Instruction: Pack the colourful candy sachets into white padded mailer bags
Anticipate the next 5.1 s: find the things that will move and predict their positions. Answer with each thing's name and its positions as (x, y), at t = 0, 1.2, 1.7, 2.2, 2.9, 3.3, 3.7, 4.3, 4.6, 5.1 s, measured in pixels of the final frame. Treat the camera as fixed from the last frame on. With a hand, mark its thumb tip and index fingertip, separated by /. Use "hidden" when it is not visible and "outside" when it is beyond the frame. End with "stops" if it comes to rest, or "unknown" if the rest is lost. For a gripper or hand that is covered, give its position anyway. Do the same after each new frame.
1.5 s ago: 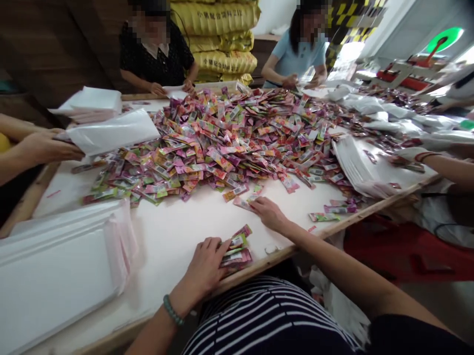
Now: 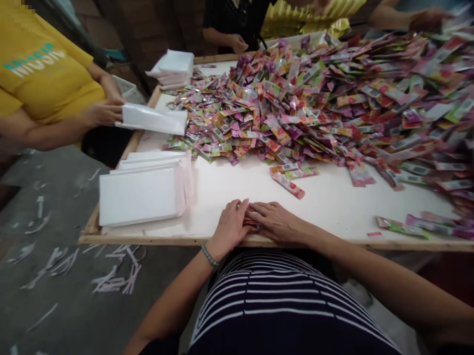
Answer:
white padded mailer bag: (142, 196) (212, 187) (208, 184) (217, 189) (260, 158) (247, 176) (254, 177) (241, 224) (235, 223) (239, 220)
bunch of colourful candy sachets: (250, 219) (258, 200) (265, 195) (259, 200) (275, 145) (248, 152) hidden hidden hidden hidden
bunch of colourful candy sachets: hidden hidden hidden hidden hidden hidden hidden (292, 184) (306, 196) (303, 200)
left hand: (252, 226)/(251, 202) (241, 194)/(241, 195) (256, 197)/(257, 199) (255, 197)/(258, 189) (247, 136)/(232, 135) (235, 145)/(221, 146) (236, 145)/(229, 138) (270, 222)/(282, 226) (270, 222)/(277, 222) (293, 202)/(289, 187)
right hand: (259, 232)/(244, 215) (269, 208)/(252, 194) (269, 194)/(258, 195) (266, 207)/(258, 198) (336, 105)/(301, 92) (277, 150)/(266, 160) (287, 145)/(275, 155) (279, 174)/(275, 171) (322, 188)/(313, 178) (310, 190)/(303, 192)

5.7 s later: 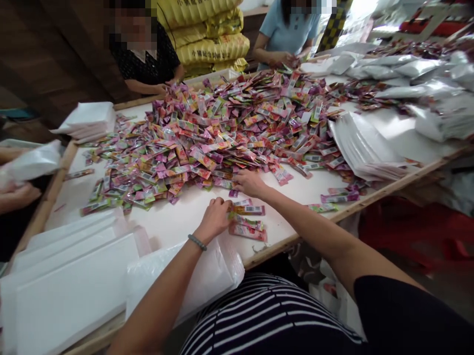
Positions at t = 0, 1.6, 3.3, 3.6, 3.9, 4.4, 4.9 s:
bunch of colourful candy sachets: (247, 221) (253, 232) (254, 224) (258, 226) (257, 228) (242, 221) (235, 241)
left hand: (235, 219)/(232, 207) (246, 244)/(246, 222) (251, 227)/(246, 203) (252, 237)/(252, 211) (243, 227)/(246, 213) (224, 257)/(230, 252) (211, 266)/(213, 244)

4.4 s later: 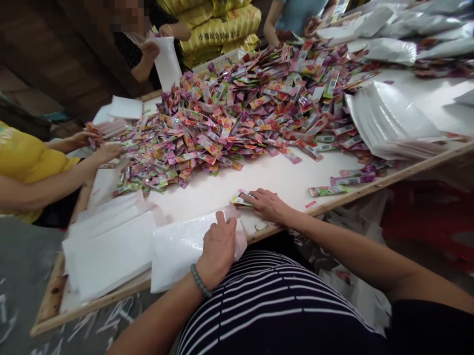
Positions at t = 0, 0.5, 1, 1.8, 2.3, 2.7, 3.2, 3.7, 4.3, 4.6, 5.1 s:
white padded mailer bag: (194, 248) (185, 248) (199, 241) (229, 175) (223, 182) (226, 191) (229, 190) (254, 228) (259, 234) (259, 227) (248, 227)
bunch of colourful candy sachets: (244, 202) (235, 219) (234, 201) (230, 157) (219, 182) (225, 197) hidden hidden hidden hidden hidden
left hand: (225, 231)/(231, 228) (213, 238)/(216, 220) (224, 216)/(228, 191) (216, 194)/(182, 167) (218, 205)/(215, 183) (220, 216)/(210, 180) (201, 189)/(208, 187) (234, 190)/(236, 183) (244, 191)/(246, 181) (237, 191)/(241, 186) (228, 194)/(226, 186)
right hand: (254, 208)/(240, 195) (248, 225)/(229, 212) (228, 222)/(229, 224) (235, 183)/(235, 181) (227, 193)/(221, 179) (237, 197)/(229, 170) (257, 162)/(260, 172) (257, 175)/(253, 170) (243, 181)/(237, 183) (309, 144)/(304, 147) (246, 192)/(245, 187)

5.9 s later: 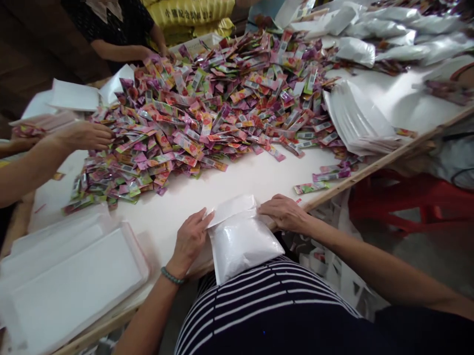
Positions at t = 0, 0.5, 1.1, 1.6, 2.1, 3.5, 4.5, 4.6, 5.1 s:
white padded mailer bag: (241, 240) (243, 241) (238, 246) (276, 182) hidden hidden hidden hidden hidden
bunch of colourful candy sachets: hidden hidden hidden hidden hidden (208, 212) (215, 230) (217, 232) (222, 242)
left hand: (204, 227)/(217, 213) (204, 231)/(218, 217) (223, 216)/(218, 220) unknown
right hand: (266, 212)/(258, 216) (254, 222)/(242, 218) (246, 209)/(244, 208) (295, 148)/(302, 155) (259, 126)/(259, 134) (200, 190)/(197, 183) (222, 197)/(230, 203) (224, 201)/(229, 207) (226, 236)/(223, 237)

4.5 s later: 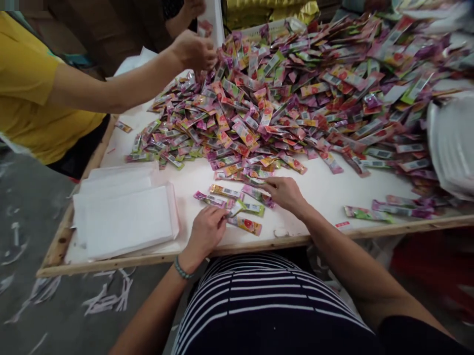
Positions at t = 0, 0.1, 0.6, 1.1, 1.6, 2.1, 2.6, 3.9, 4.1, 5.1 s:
white padded mailer bag: (130, 221) (130, 221) (130, 221) (130, 221) (130, 221) (130, 221) (130, 221) (130, 221) (130, 221) (126, 232)
bunch of colourful candy sachets: (241, 215) (243, 218) (246, 228) (243, 228) (254, 226) (243, 229) (243, 224) (237, 226) (235, 226) (239, 211)
left hand: (227, 219)/(231, 218) (233, 225)/(237, 225) (233, 233)/(237, 220) (218, 197)/(228, 194) (243, 233)/(249, 231) (225, 180)/(232, 178) (223, 191)/(223, 192) (226, 234)/(232, 212) (227, 238)/(230, 215) (163, 237)/(169, 224)
right hand: (261, 185)/(266, 195) (263, 190)/(266, 198) (255, 224)/(250, 223) (274, 205)/(267, 204) (264, 184)/(260, 182) (265, 198)/(263, 198) (258, 211)/(255, 212) (243, 241)/(233, 215) (242, 236)/(229, 215) (250, 219)/(240, 206)

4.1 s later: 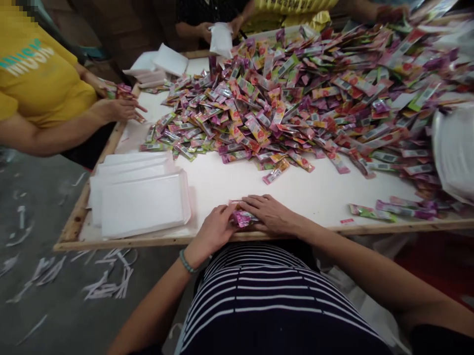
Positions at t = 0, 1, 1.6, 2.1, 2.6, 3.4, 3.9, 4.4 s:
white padded mailer bag: (144, 205) (138, 215) (148, 203) (129, 202) (174, 174) (192, 194) (194, 189) (194, 173)
bunch of colourful candy sachets: (242, 216) (246, 202) (245, 197) (226, 207) (236, 190) (238, 199) (239, 190) (254, 171)
left hand: (235, 225)/(238, 203) (174, 221)/(179, 210) (182, 218)/(186, 206) (175, 214)/(179, 197) (223, 210)/(227, 182) (233, 215)/(234, 187) (233, 217)/(237, 187) (233, 189)/(222, 151)
right hand: (249, 224)/(237, 204) (256, 210)/(248, 197) (246, 214)/(247, 211) (229, 220)/(225, 218) (246, 192)/(238, 181) (246, 210)/(232, 206) (237, 205)/(233, 198) (326, 163)/(304, 112)

